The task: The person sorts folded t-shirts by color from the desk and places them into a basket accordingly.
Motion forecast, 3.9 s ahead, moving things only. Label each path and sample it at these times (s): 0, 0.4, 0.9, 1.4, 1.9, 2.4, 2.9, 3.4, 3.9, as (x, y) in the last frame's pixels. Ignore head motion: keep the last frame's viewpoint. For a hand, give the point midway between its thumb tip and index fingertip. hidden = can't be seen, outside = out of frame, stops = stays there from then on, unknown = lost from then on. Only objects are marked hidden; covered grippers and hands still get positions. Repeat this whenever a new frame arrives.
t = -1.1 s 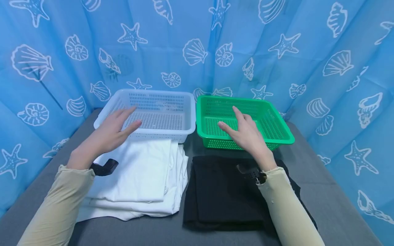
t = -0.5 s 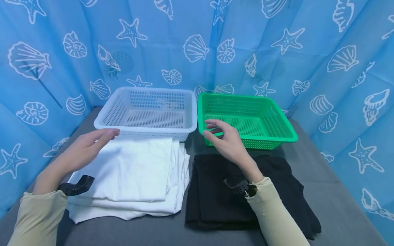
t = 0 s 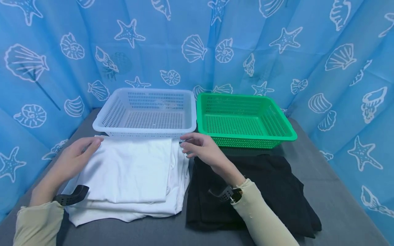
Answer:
small folded white t-shirt: (129, 168) (129, 168) (129, 168) (129, 166) (123, 165) (122, 164) (121, 165) stops
left hand: (105, 141) (101, 146) (104, 146) (103, 146) (98, 145) (94, 144) (95, 145) (97, 145) (102, 149)
right hand: (185, 142) (177, 147) (173, 152) (170, 154) (169, 153) (167, 148) (162, 153) (155, 158) (152, 162)

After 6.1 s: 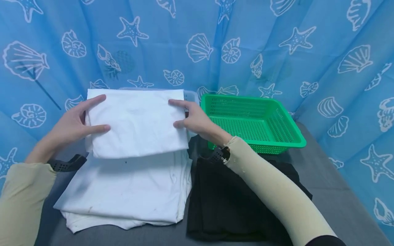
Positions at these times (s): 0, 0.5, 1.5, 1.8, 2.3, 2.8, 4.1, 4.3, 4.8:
small folded white t-shirt: (138, 123) (150, 101) (156, 121) stops
left hand: (111, 111) (127, 89) (99, 137) (99, 145) (107, 152) (107, 153) (103, 153) stops
right hand: (175, 113) (184, 97) (187, 137) (183, 148) (177, 150) (174, 151) (178, 149) (176, 149) (170, 152)

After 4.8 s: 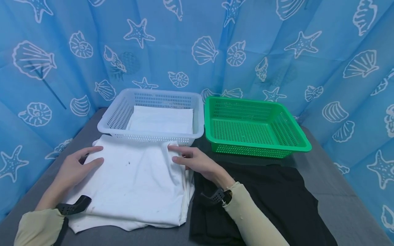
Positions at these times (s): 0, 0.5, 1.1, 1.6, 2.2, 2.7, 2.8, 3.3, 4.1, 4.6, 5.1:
folded white t-shirt with dark spot: (134, 179) (133, 179) (132, 179) (132, 179) (132, 179) (132, 179) (132, 179) (129, 178) (132, 171) (134, 166) (144, 149)
left hand: (105, 152) (104, 149) (106, 150) (106, 152) (111, 158) (112, 158) (112, 158) (105, 157) (96, 147) (97, 144) (107, 131)
right hand: (174, 153) (170, 158) (168, 167) (170, 164) (168, 163) (171, 166) (172, 166) (173, 162) (179, 152) (181, 146) (192, 131)

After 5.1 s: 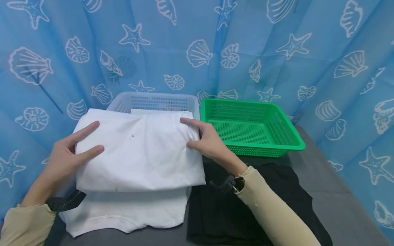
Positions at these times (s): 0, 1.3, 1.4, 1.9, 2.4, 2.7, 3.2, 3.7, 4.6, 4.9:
folded white t-shirt with dark spot: (140, 151) (149, 104) (149, 108) (152, 118) stops
folded off-white t-shirt: (130, 207) (130, 207) (130, 207) (130, 207) (130, 207) (130, 207) (125, 184) (126, 185) (129, 187) (129, 188)
left hand: (104, 134) (123, 87) (122, 90) (103, 121) (102, 147) (102, 156) (115, 157) (119, 162) stops
right hand: (188, 132) (189, 95) (192, 98) (204, 117) (187, 150) (186, 152) (184, 154) (177, 161) (179, 166) (180, 165)

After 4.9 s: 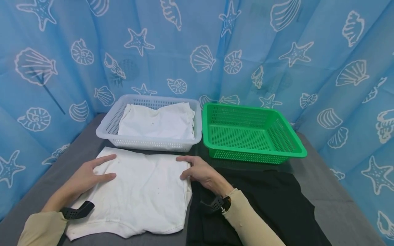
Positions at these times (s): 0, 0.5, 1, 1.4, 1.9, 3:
folded off-white t-shirt: (134, 191) (137, 182) (137, 181) (136, 181) (134, 180) (144, 156)
left hand: (120, 164) (113, 156) (111, 154) (109, 154) (106, 152) (115, 135)
right hand: (181, 169) (183, 161) (183, 157) (183, 157) (182, 155) (193, 136)

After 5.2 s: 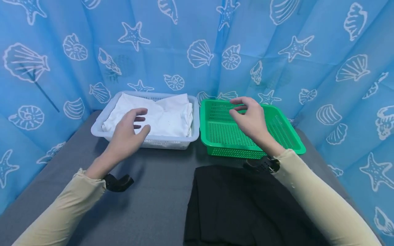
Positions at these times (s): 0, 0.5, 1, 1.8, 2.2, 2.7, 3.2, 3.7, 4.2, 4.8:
left hand: (151, 118) (188, 160) (203, 167) (217, 178) (222, 186) (219, 187) (219, 186) (222, 188) (222, 195) (220, 194)
right hand: (235, 106) (283, 130) (284, 166) (283, 177) (283, 179) (285, 180) (290, 183) (289, 188) (283, 190) (283, 186)

